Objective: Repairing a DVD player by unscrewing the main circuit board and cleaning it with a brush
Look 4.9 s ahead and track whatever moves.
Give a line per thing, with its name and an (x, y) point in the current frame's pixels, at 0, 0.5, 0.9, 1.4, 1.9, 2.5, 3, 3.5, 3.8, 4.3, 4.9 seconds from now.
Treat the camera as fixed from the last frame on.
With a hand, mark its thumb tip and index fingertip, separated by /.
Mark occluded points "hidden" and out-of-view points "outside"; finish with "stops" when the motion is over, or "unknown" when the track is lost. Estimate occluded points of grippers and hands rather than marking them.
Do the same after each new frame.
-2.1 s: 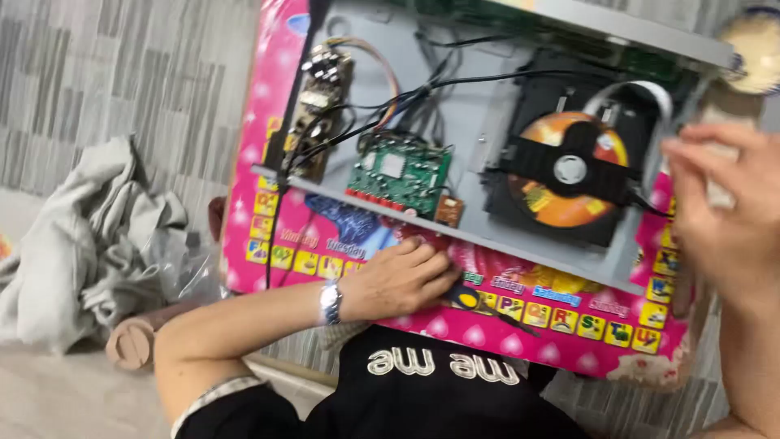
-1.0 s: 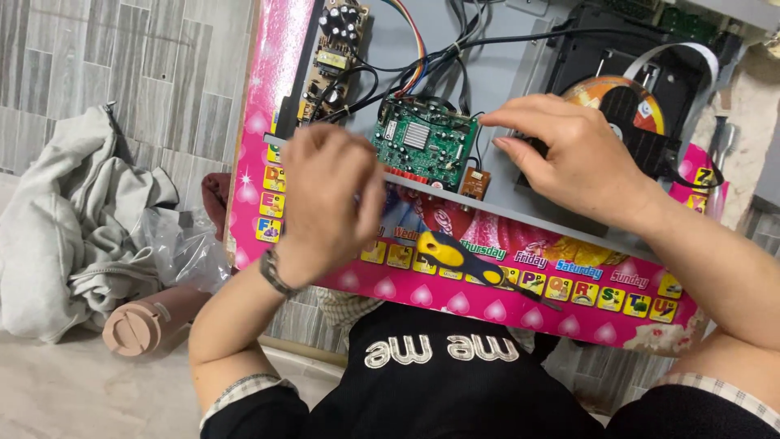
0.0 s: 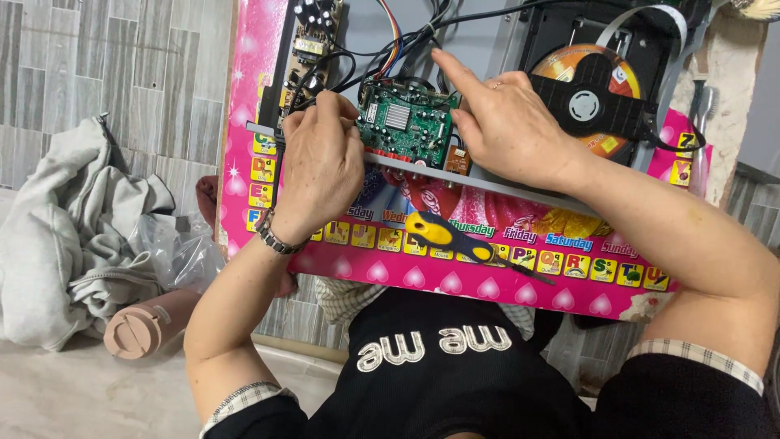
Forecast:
green main circuit board: (406, 126) (407, 124) (407, 122) (403, 122) (399, 119) (396, 113) (397, 111) (394, 112) (393, 114) (395, 117) (403, 113)
left hand: (349, 130)/(352, 115) (353, 135)/(356, 121) (357, 138)/(356, 119) (351, 128)/(354, 114) (350, 116)/(348, 103) (348, 120)/(353, 103) (344, 116)/(353, 103) (347, 110)/(344, 97) (346, 109)/(340, 95) (346, 111)/(338, 97) (352, 96)/(359, 73)
right hand: (462, 115)/(441, 51) (463, 126)/(441, 62) (464, 126)/(460, 122) (465, 129)/(455, 134) (448, 104)/(459, 110) (458, 90)/(462, 99) (458, 90)/(467, 105) (425, 176)/(422, 145) (426, 172)/(425, 149) (432, 163)/(439, 126) (458, 89)/(447, 53)

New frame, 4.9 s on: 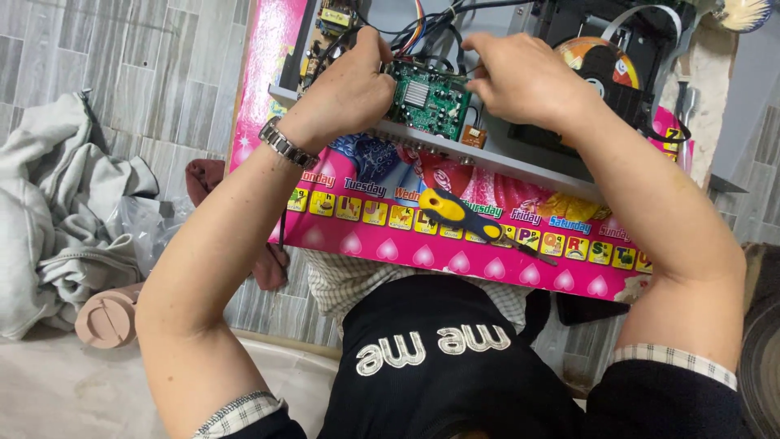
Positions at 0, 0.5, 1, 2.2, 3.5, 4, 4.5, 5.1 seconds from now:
green main circuit board: (428, 101) (430, 101) (425, 102) (422, 98) (426, 79) (426, 85) (424, 80) (418, 85)
left hand: (379, 80)/(385, 59) (378, 75)/(389, 56) (375, 79)/(381, 51) (370, 74)/(386, 44) (340, 49)/(358, 14) (384, 81)/(378, 34) (373, 83)/(367, 35) (364, 84)/(358, 36)
right hand: (480, 82)/(471, 47) (486, 74)/(472, 37) (495, 79)/(457, 26) (471, 64)/(459, 36) (470, 58)/(461, 31) (478, 57)/(469, 27) (485, 113)/(476, 108) (506, 121)/(489, 116)

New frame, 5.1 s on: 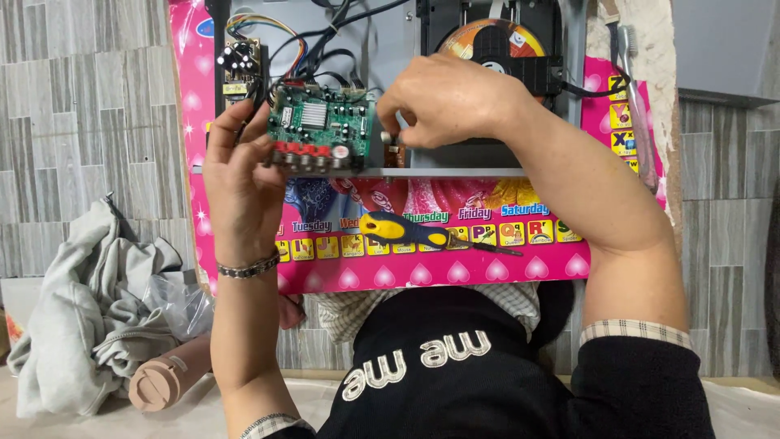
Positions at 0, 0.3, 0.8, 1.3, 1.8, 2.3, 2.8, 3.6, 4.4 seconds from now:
green main circuit board: (319, 127) (308, 128) (304, 131) (306, 141) (311, 158) (312, 154) (311, 135) (311, 124) (311, 141)
left hand: (264, 145)/(245, 104) (241, 141)/(235, 106) (235, 132)/(231, 94) (248, 146)/(239, 107) (242, 148)/(251, 113) (250, 147)/(269, 113) (251, 146)/(257, 105) (190, 121)/(248, 92) (220, 111)/(315, 116)
right hand: (415, 133)/(400, 132) (426, 136)/(407, 126) (386, 139)/(350, 75) (375, 92)/(361, 65) (380, 109)/(361, 94) (378, 164)/(330, 140) (360, 132)/(352, 131) (370, 140)/(373, 138) (358, 161)/(352, 163)

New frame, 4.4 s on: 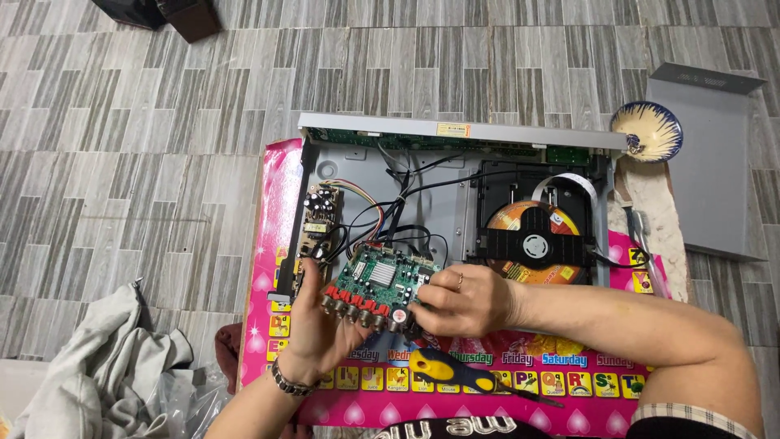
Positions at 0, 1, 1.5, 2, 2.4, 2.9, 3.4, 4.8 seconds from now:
yellow and black screwdriver: (468, 376) (468, 376) (468, 376) (468, 376) (468, 376) (464, 371) (464, 360) (478, 354)
left hand: (306, 258)/(382, 262) (331, 263)/(378, 262) (331, 261)/(378, 261) (318, 241)/(377, 246) (318, 232)/(386, 239) (323, 245)/(381, 244) (319, 254)/(383, 246) (324, 245)/(364, 236)
right hand: (420, 304)/(417, 307) (416, 307)/(414, 306) (417, 305)/(414, 306) (413, 299)/(407, 300) (434, 310)/(427, 296) (465, 408)/(453, 391) (476, 389)/(451, 376) (505, 378)/(510, 353)

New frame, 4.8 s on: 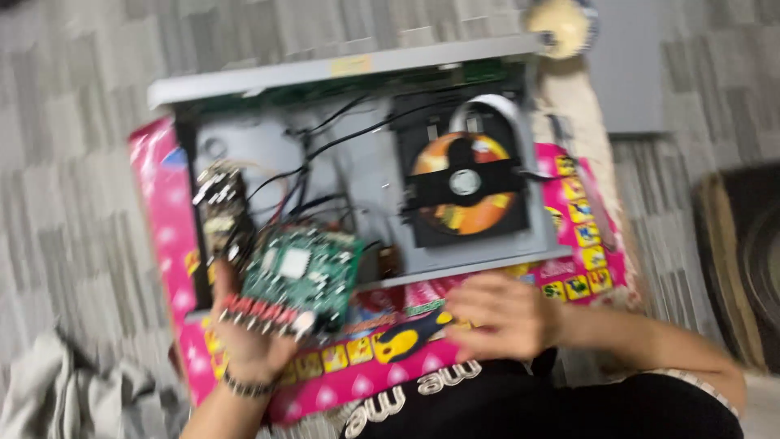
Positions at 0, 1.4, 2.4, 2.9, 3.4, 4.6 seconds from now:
green main circuit board: (296, 278) (290, 316) (287, 306) (290, 304) (286, 306) (297, 309)
yellow and black screwdriver: (424, 329) (424, 354) stops
pink and grey toothbrush: hidden (403, 287) (460, 282) (490, 306) (455, 293) (352, 350)
left hand: (222, 263)/(270, 238) (204, 301)/(294, 262) (202, 290)/(289, 251) (206, 283)/(284, 253) (203, 291)/(284, 253) (220, 292)/(291, 265)
right hand: (452, 352)/(452, 327) (452, 292)/(402, 273) (503, 308)/(476, 291) (524, 287)/(482, 294) (519, 293)/(454, 287) (397, 351)/(375, 345)

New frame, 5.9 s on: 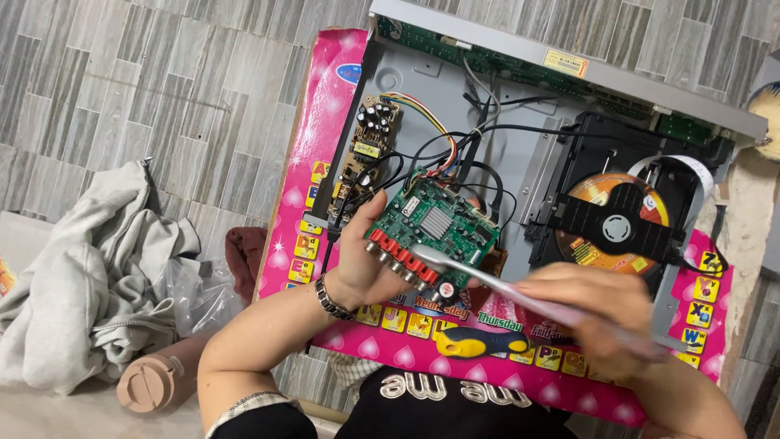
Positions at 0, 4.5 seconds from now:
pink and grey toothbrush: (530, 302) (569, 256)
right hand: (568, 323)/(527, 295) (551, 288)/(561, 270)

